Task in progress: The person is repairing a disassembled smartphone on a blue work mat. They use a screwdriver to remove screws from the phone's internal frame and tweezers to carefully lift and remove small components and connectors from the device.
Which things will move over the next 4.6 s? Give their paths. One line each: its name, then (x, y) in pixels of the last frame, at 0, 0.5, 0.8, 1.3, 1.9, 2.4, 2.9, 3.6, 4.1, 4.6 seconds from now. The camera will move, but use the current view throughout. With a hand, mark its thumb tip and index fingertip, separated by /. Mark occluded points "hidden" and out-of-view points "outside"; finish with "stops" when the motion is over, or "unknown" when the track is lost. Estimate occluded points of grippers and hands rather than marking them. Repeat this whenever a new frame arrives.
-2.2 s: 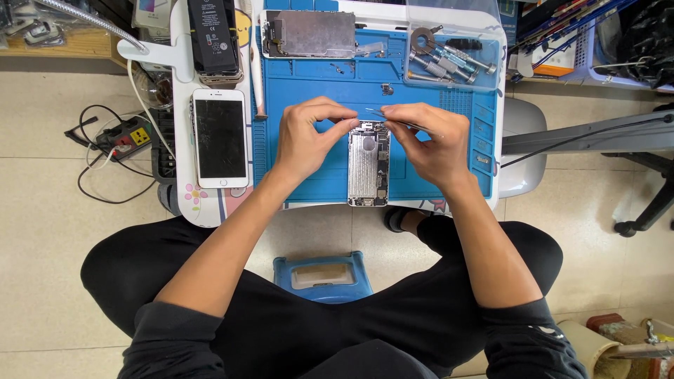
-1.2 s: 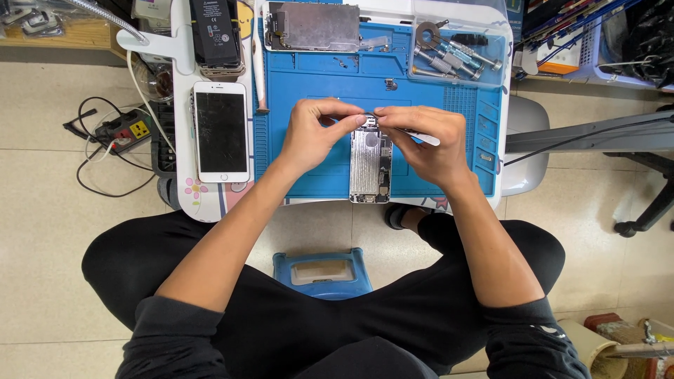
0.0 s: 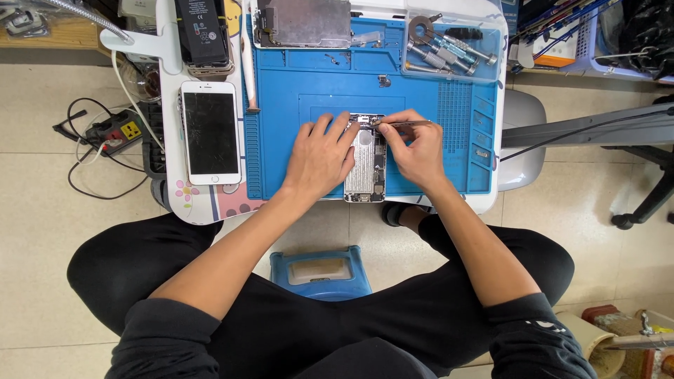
metal tweezers: (405, 123) (398, 126) (396, 127) (395, 128) (395, 128) (395, 127) (408, 120) (425, 144) (447, 144) (447, 144)
right hand: (385, 124)/(382, 121) (381, 124)/(378, 120) (381, 124)/(378, 120) (380, 124)/(377, 120) (381, 124)/(378, 120) (381, 123)/(379, 121) (396, 111)/(396, 107) (433, 130)/(422, 123) (468, 57)/(462, 53) (460, 62)/(464, 62)

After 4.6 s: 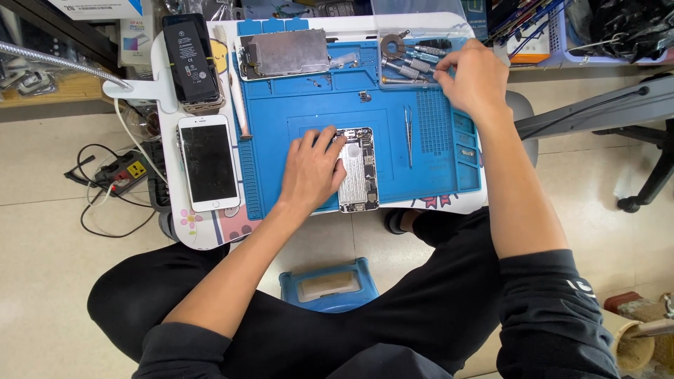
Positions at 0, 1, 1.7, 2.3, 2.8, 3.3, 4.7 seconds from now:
silver precision screwdriver: (420, 65) (402, 114) (373, 124) (371, 125) (367, 126) (363, 130) (349, 125)
right hand: (434, 71)/(439, 71) (396, 123)/(392, 119) (361, 132)/(361, 126) (359, 132)/(359, 126) (358, 134)/(357, 127) (349, 131)/(349, 110) (344, 118)/(345, 116)

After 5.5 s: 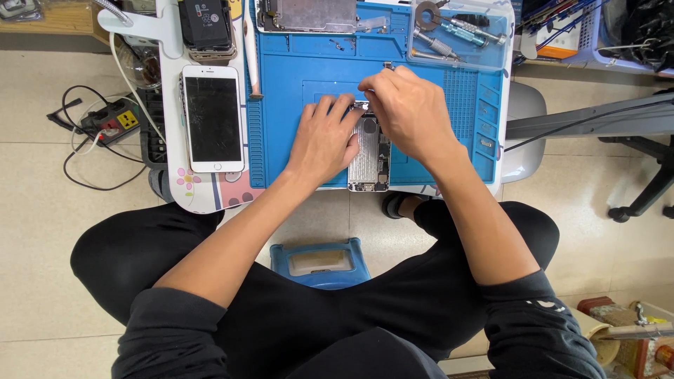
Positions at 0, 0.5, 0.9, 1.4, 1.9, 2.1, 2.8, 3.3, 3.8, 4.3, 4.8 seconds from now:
silver precision screwdriver: (370, 97) (384, 99) (425, 80) (373, 113) (375, 110) (376, 110) (374, 114) stops
left hand: (351, 134)/(357, 112) (353, 136)/(359, 109) (354, 135)/(360, 106) (353, 136)/(353, 83) stops
right hand: (372, 87)/(369, 90) (387, 87)/(383, 67) (433, 58)/(422, 69) (370, 114)/(366, 109) (365, 115)/(368, 112) (366, 113)/(368, 112) (367, 114)/(366, 113) (370, 117)/(366, 115) (373, 118)/(367, 114) (370, 114)/(366, 113) (368, 115)/(366, 111)

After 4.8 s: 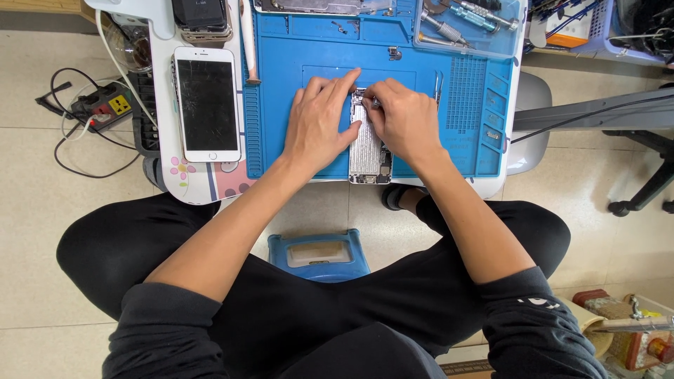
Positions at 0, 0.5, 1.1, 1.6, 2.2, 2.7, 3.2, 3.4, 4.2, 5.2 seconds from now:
silver precision screwdriver: (375, 103) (385, 98) (444, 71) (432, 77) (441, 82) (455, 56) (434, 73) (423, 78) (416, 81) (423, 75)
left hand: (354, 126)/(358, 73) (354, 121)/(359, 76) (324, 91)/(335, 66) (332, 79)/(333, 75) (317, 68)/(324, 71) (345, 72)/(346, 94) (351, 71)/(363, 81) (354, 72)/(366, 81) (357, 75)/(370, 84) (370, 87)/(371, 81)
right hand: (371, 103)/(369, 99) (371, 99)/(377, 88) (429, 56)/(433, 73) (418, 70)/(427, 84) (422, 76)/(425, 86) (464, 35)/(429, 54) (407, 70)/(406, 63) (394, 75)/(393, 68) (389, 81)/(390, 72) (395, 73)/(394, 68)

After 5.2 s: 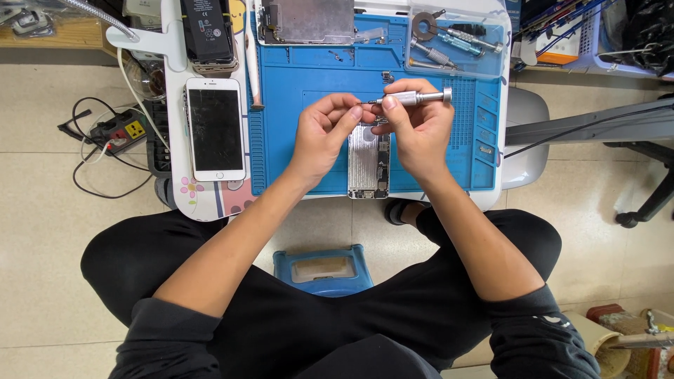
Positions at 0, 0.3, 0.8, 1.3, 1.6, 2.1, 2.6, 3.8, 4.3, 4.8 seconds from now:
silver precision screwdriver: (411, 98) (412, 95) (415, 96) (413, 97) (412, 96) (413, 94) (386, 101) (378, 101) (376, 100) (371, 105)
left hand: (363, 110)/(364, 104) (365, 108)/(360, 108) (366, 112)/(366, 109) (365, 112)/(364, 111) (365, 112)/(363, 110) (370, 120)/(361, 98) (351, 145)/(346, 113) stops
right hand: (385, 97)/(384, 92) (392, 93)/(387, 94) (395, 93)/(391, 94) (394, 96)/(391, 96) (393, 95)/(390, 95) (395, 91)/(392, 92) (365, 101)/(368, 104) (361, 108)/(363, 108) (354, 110)/(369, 69) (357, 92)/(350, 84)

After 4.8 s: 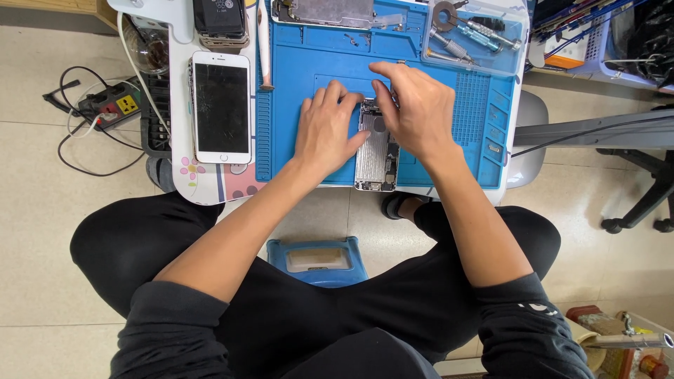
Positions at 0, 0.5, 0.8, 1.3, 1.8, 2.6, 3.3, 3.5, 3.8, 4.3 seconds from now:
silver precision screwdriver: (392, 93) hidden hidden hidden hidden (486, 49) (486, 33) (475, 39) (486, 35) (477, 43)
left hand: (366, 133)/(359, 101) (366, 133)/(360, 100) (367, 133)/(360, 100) (368, 133)/(360, 100) (367, 133)/(360, 98) (366, 132)/(369, 110) (365, 133)/(371, 108) (364, 132)/(369, 108) (367, 125)/(371, 107) (368, 111)/(378, 88)
right hand: (378, 78)/(372, 69) (374, 78)/(378, 77) (386, 80)/(379, 74) (387, 81)/(377, 75) (386, 84)/(383, 72) (510, 45)/(499, 37) (499, 40)/(499, 27) (483, 44)/(482, 30) (498, 43)/(497, 28) (486, 47)/(483, 38)

